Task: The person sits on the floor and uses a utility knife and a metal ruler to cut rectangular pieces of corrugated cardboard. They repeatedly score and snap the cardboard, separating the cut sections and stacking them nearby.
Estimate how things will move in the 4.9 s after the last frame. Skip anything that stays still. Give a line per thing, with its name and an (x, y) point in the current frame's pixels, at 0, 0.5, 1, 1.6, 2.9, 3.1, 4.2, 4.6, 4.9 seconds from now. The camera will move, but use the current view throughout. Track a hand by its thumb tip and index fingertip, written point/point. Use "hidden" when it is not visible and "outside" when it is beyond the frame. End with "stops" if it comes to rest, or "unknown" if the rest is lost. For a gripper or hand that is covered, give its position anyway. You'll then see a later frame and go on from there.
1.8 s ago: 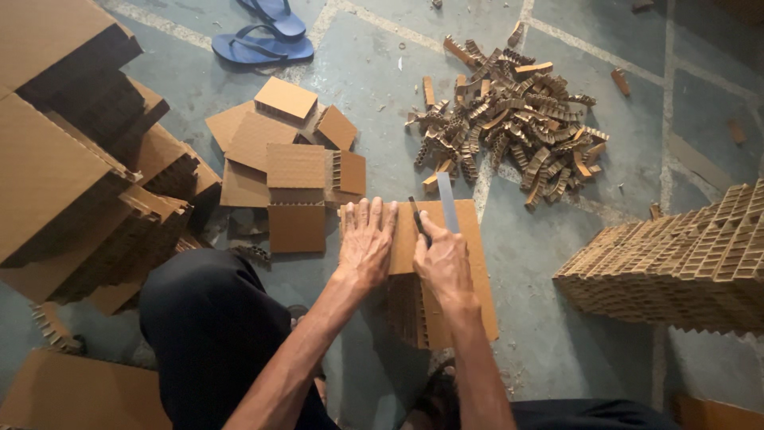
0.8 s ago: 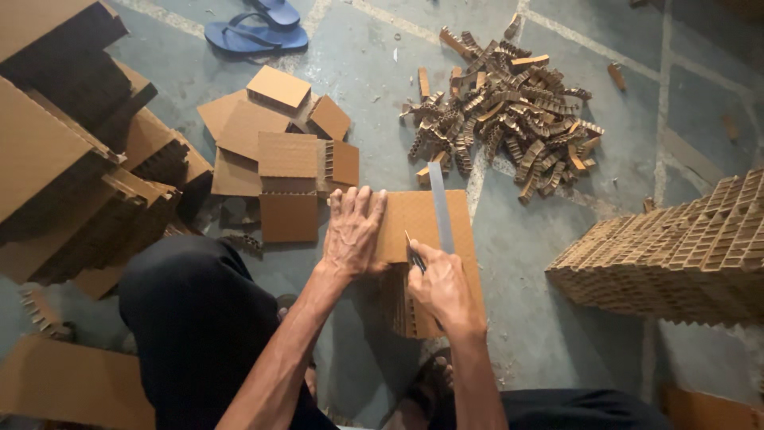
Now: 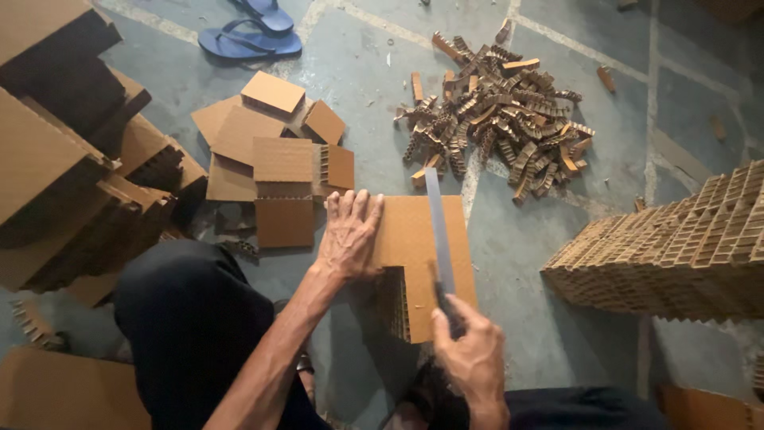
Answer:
black utility knife with blue end: (449, 311) (424, 321) (453, 354) (440, 351) stops
metal ruler: (443, 254) (413, 256) (411, 268) stops
left hand: (378, 269)/(377, 193) (403, 284)/(392, 194) (406, 287)/(403, 199) stops
right hand: (439, 315)/(447, 299) (416, 324)/(429, 295) (423, 344)/(440, 352) (422, 343)/(428, 333) (422, 340)/(426, 327) stops

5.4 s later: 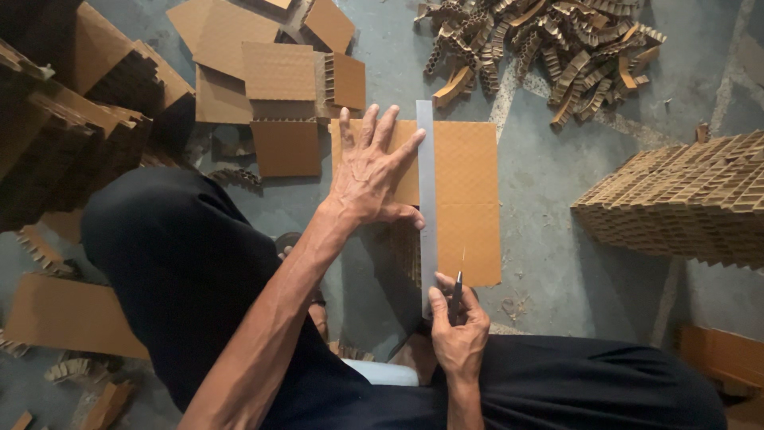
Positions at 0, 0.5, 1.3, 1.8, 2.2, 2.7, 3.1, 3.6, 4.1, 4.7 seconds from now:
black utility knife with blue end: (456, 299) (455, 299) (454, 296) (463, 291) (448, 188) (443, 151) (446, 157) (451, 303) (474, 334) (500, 309)
metal ruler: (427, 209) (428, 209) (426, 208) (426, 206) (424, 211) (423, 209) (424, 208) (424, 207) (424, 211) (470, 211)
right hand: (433, 291)/(438, 278) (433, 292)/(438, 278) (432, 289)/(438, 276) (443, 287)/(461, 271) (442, 193)/(455, 167) (440, 153)/(446, 128) (441, 149)/(438, 134) (448, 310)/(451, 280) (448, 327)/(464, 323) (471, 300)/(484, 299)

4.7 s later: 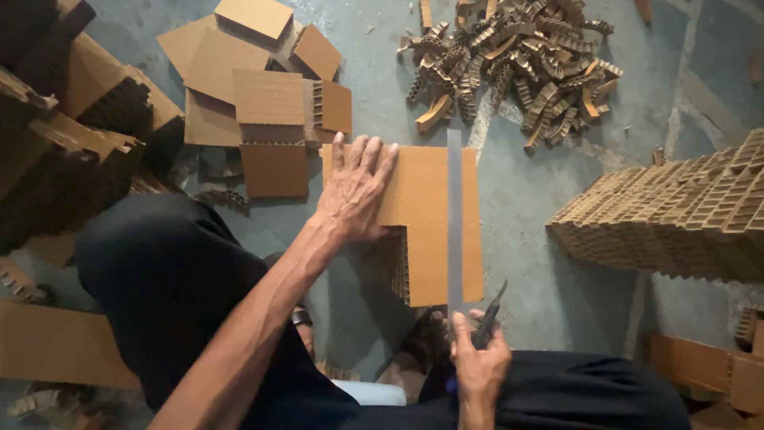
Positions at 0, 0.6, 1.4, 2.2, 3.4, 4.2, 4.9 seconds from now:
black utility knife with blue end: (485, 326) (436, 191) (431, 177) (438, 274) (440, 326) (433, 330) (427, 345)
left hand: (390, 237)/(391, 145) (381, 233)/(391, 145) (387, 229)/(390, 143) (384, 214)/(391, 142) (386, 232)/(392, 147) stops
right hand: (458, 318)/(469, 317) (431, 193)/(439, 170) (430, 171)/(423, 157) (433, 276)/(433, 254) (435, 336)/(436, 309) (430, 339)/(433, 310) (420, 344)/(428, 315)

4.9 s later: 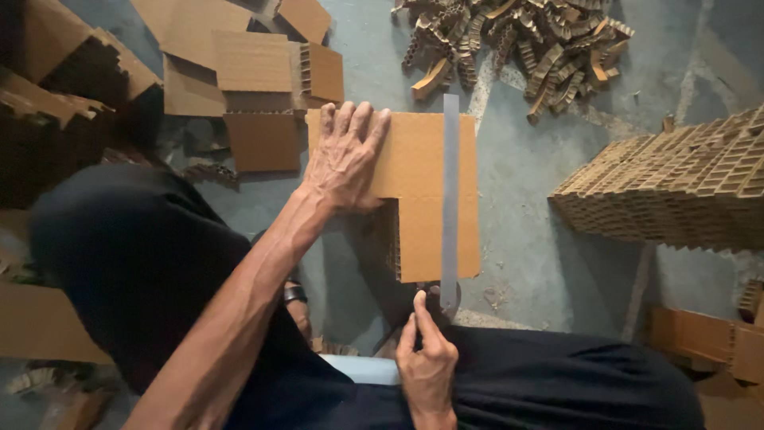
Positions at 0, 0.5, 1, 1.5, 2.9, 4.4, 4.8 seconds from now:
black utility knife with blue end: (420, 320) (424, 331) (410, 165) (406, 157) (476, 297) (427, 176) (423, 157)
metal ruler: (450, 202) (450, 202) (450, 202) (450, 202) (448, 213) (452, 171) (452, 173)
L-shaped honeycomb cardboard piece: (411, 180) (413, 178) (410, 180) (406, 179) (408, 186) (389, 175) (389, 169)
left hand: (379, 205)/(382, 112) (376, 204)/(381, 107) (374, 183)/(377, 100) (369, 201)/(371, 106) (376, 221)/(374, 111) (379, 295)/(384, 184) (380, 298)/(383, 182)
right hand: (413, 319)/(421, 290) (419, 341)/(425, 306) (407, 165)/(418, 138) (401, 155)/(411, 129) (448, 284)/(469, 291) (420, 172)/(438, 147) (418, 157)/(431, 135)

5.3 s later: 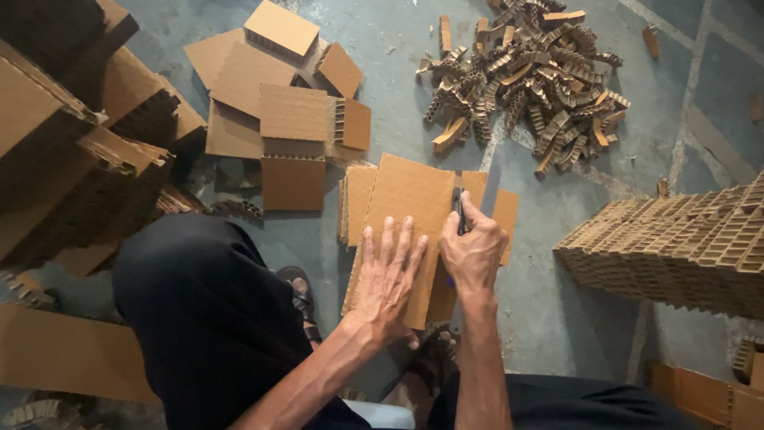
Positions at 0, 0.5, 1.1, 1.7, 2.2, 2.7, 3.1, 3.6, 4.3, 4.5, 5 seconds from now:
black utility knife with blue end: (460, 214) (469, 216) (468, 294) (486, 283) (469, 295) (464, 297) (465, 297) (466, 296) (465, 296) (463, 293) (480, 288)
metal ruler: (480, 233) (484, 239) (491, 235) (479, 239) (449, 247) stops
left hand: (413, 345)/(420, 235) (416, 325)/(430, 235) (418, 263)/(431, 224) (445, 265)/(438, 171) (437, 259)/(440, 175) (438, 259)/(440, 172) (438, 260)/(429, 168) (438, 261)/(438, 172) (439, 261)/(453, 189) (437, 263)/(450, 191) (433, 241)/(445, 194)
right hand: (455, 211)/(467, 190) (466, 207)/(463, 198) (463, 288)/(465, 269) (467, 277)/(484, 273) (448, 289)/(454, 280) (445, 291)/(450, 280) (447, 292)/(452, 281) (445, 291)/(451, 280) (445, 290)/(450, 280) (445, 289)/(450, 279) (463, 284)/(468, 271)

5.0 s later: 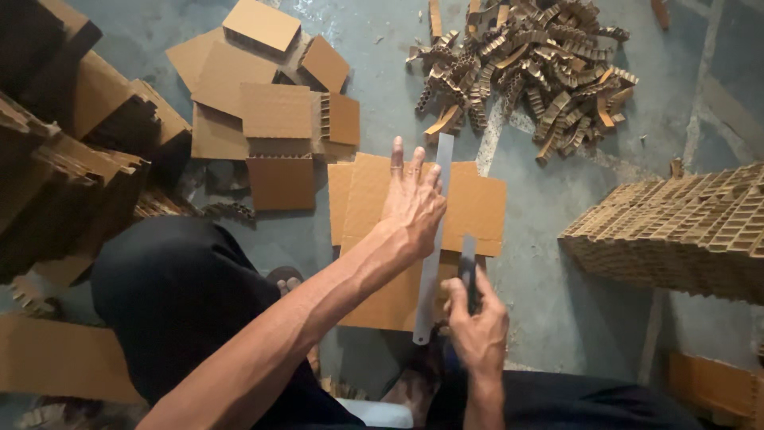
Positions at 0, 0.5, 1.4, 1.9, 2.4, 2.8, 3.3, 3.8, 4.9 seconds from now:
black utility knife with blue end: (468, 284) (456, 210) (456, 274) (451, 304) (452, 323) (448, 323) (484, 269) (467, 213) (457, 202)
metal ruler: (433, 239) (434, 237) (434, 239) (436, 240) (470, 263) (468, 243) (484, 242) (480, 251) (474, 245)
left hand: (419, 237)/(431, 188) (437, 232)/(433, 186) (422, 250)/(434, 180) (426, 254)/(425, 165) (425, 255)/(399, 160) (428, 247)/(415, 157) (410, 346)/(407, 239) (406, 342)/(415, 242) (416, 351)/(413, 239)
right hand: (450, 281)/(456, 266) (452, 209)/(462, 188) (451, 277)/(459, 252) (422, 304)/(449, 288) (409, 321)/(446, 305) (416, 316)/(444, 311) (478, 267)/(493, 247) (462, 209)/(460, 198) (455, 194)/(455, 170)

